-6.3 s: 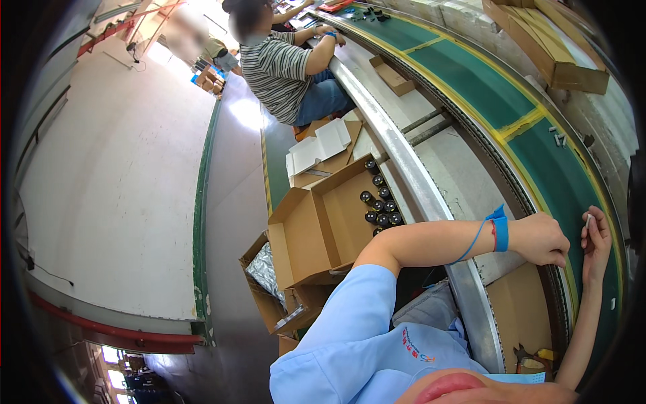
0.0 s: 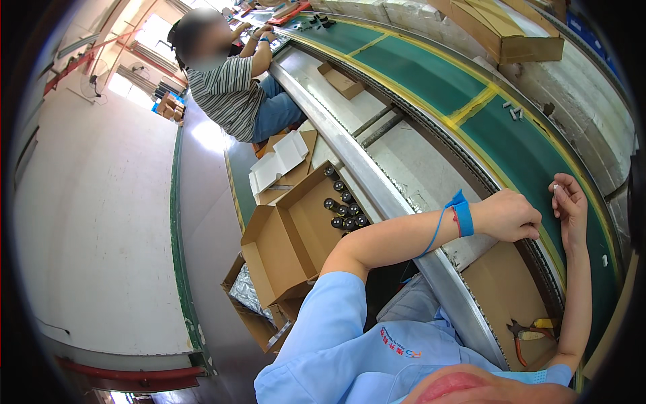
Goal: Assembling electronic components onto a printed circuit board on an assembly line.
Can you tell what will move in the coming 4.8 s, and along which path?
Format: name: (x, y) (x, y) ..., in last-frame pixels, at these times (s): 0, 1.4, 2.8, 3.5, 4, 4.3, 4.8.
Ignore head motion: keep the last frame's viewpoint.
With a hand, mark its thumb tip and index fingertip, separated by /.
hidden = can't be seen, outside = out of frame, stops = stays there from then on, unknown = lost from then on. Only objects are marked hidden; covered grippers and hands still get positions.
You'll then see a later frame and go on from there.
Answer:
small white rectangular component: (556, 188) (545, 190) (544, 193) (547, 189) (545, 193) (542, 189) (532, 186)
right hand: (557, 186)/(555, 178) (545, 194)/(549, 187) (541, 199)/(547, 192) (543, 198)/(546, 183) (542, 200)/(546, 187) (540, 198)/(542, 183) (528, 193)/(534, 186)

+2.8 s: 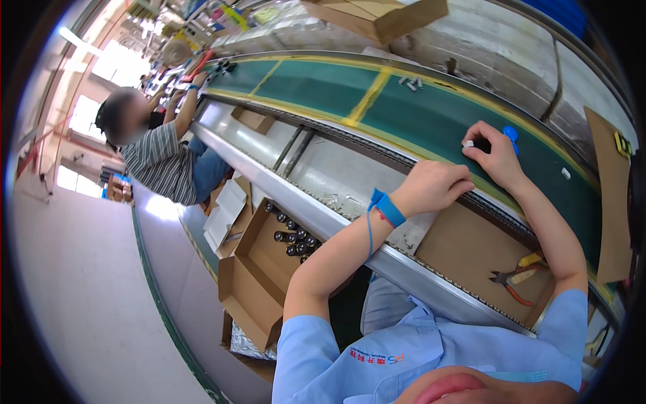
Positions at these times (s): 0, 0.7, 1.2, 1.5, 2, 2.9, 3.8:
small white rectangular component: (468, 144) (466, 140) (466, 144) (459, 142) (464, 144) hidden (564, 172)
left hand: (469, 186)/(463, 182) (467, 197)/(464, 191) (470, 198)/(465, 193) (466, 197)/(461, 191) (455, 201)/(452, 195) (458, 186)/(452, 182) (457, 191)/(450, 187)
right hand: (468, 152)/(471, 143) (470, 149)/(467, 135) (470, 152)/(469, 138) (466, 151)/(463, 137) (452, 153)/(455, 143) (549, 160)/(547, 151) (549, 163)/(549, 148)

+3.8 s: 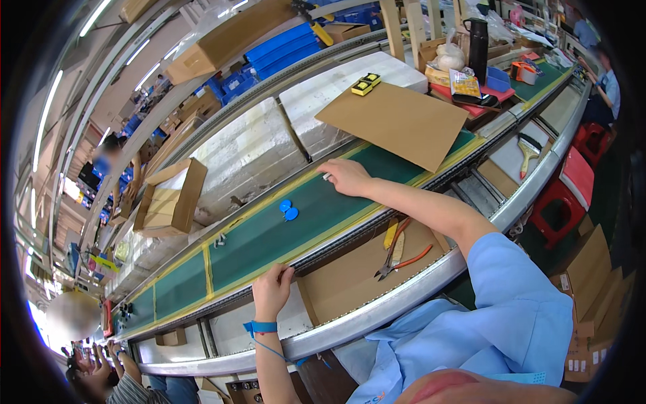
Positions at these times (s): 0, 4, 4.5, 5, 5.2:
flat brown cardboard sheet: (396, 121) (396, 121) (396, 121) (392, 94) (392, 104)
pair of yellow and black transformers: (365, 84) (399, 143) (383, 155) stops
left hand: (291, 270)/(287, 272) (302, 267)/(299, 267) (307, 269)/(302, 269) (308, 270)/(305, 270) (302, 273)/(299, 274)
right hand: (332, 178)/(322, 171) (419, 123)/(409, 124) unknown

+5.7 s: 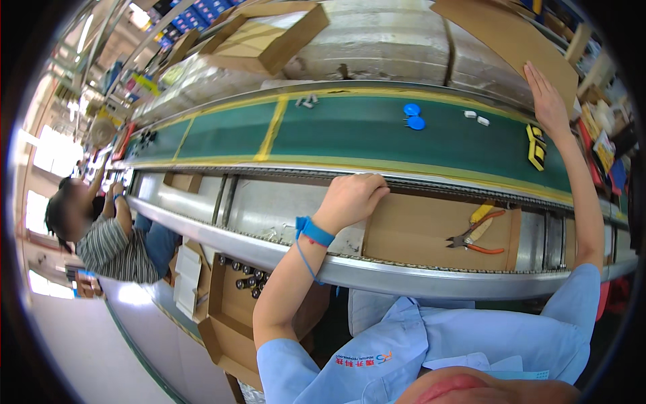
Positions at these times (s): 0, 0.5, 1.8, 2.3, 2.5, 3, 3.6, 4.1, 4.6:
flat brown cardboard sheet: (515, 48) (479, 42) (482, 43) (488, 42) (487, 42) (490, 33) outside (309, 0) (335, 3)
shallow cardboard box with paper strips: (264, 38) (264, 38) (356, 8) (351, 19) stops
left hand: (386, 190)/(379, 190) (395, 194)/(389, 190) (392, 195)/(388, 191) (388, 192)/(382, 189) (384, 192)/(379, 191) (389, 200)/(383, 198) (398, 210)/(389, 206) (392, 204)/(386, 201) (387, 206)/(384, 202)
right hand: (542, 94)/(527, 66) (483, 61)/(457, 37) (382, 24)/(367, 7) (488, 46)/(478, 28) (490, 55)/(478, 37) (493, 39)/(484, 25) outside outside outside

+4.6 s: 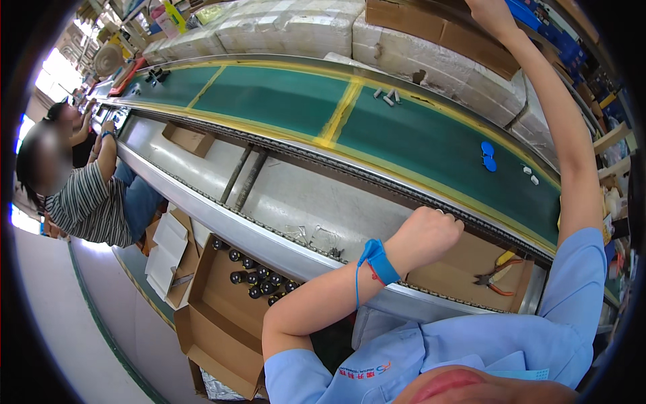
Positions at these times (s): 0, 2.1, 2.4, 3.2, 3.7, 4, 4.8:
small white rectangular component: (534, 180) (534, 180) (534, 180) (534, 180) (534, 180) (534, 185) (535, 196)
left hand: (447, 237)/(445, 233) (460, 202)/(456, 196) (435, 194)/(438, 192) (453, 221)/(447, 216) (460, 241)/(448, 235) (463, 250)/(451, 243) (452, 246)/(450, 244)
right hand: (466, 0)/outside (434, 145)/(406, 139) (374, 255)/(362, 244) (543, 194)/(540, 180) (535, 191)/(536, 172) (534, 193)/(533, 178) (536, 204)/(537, 187)

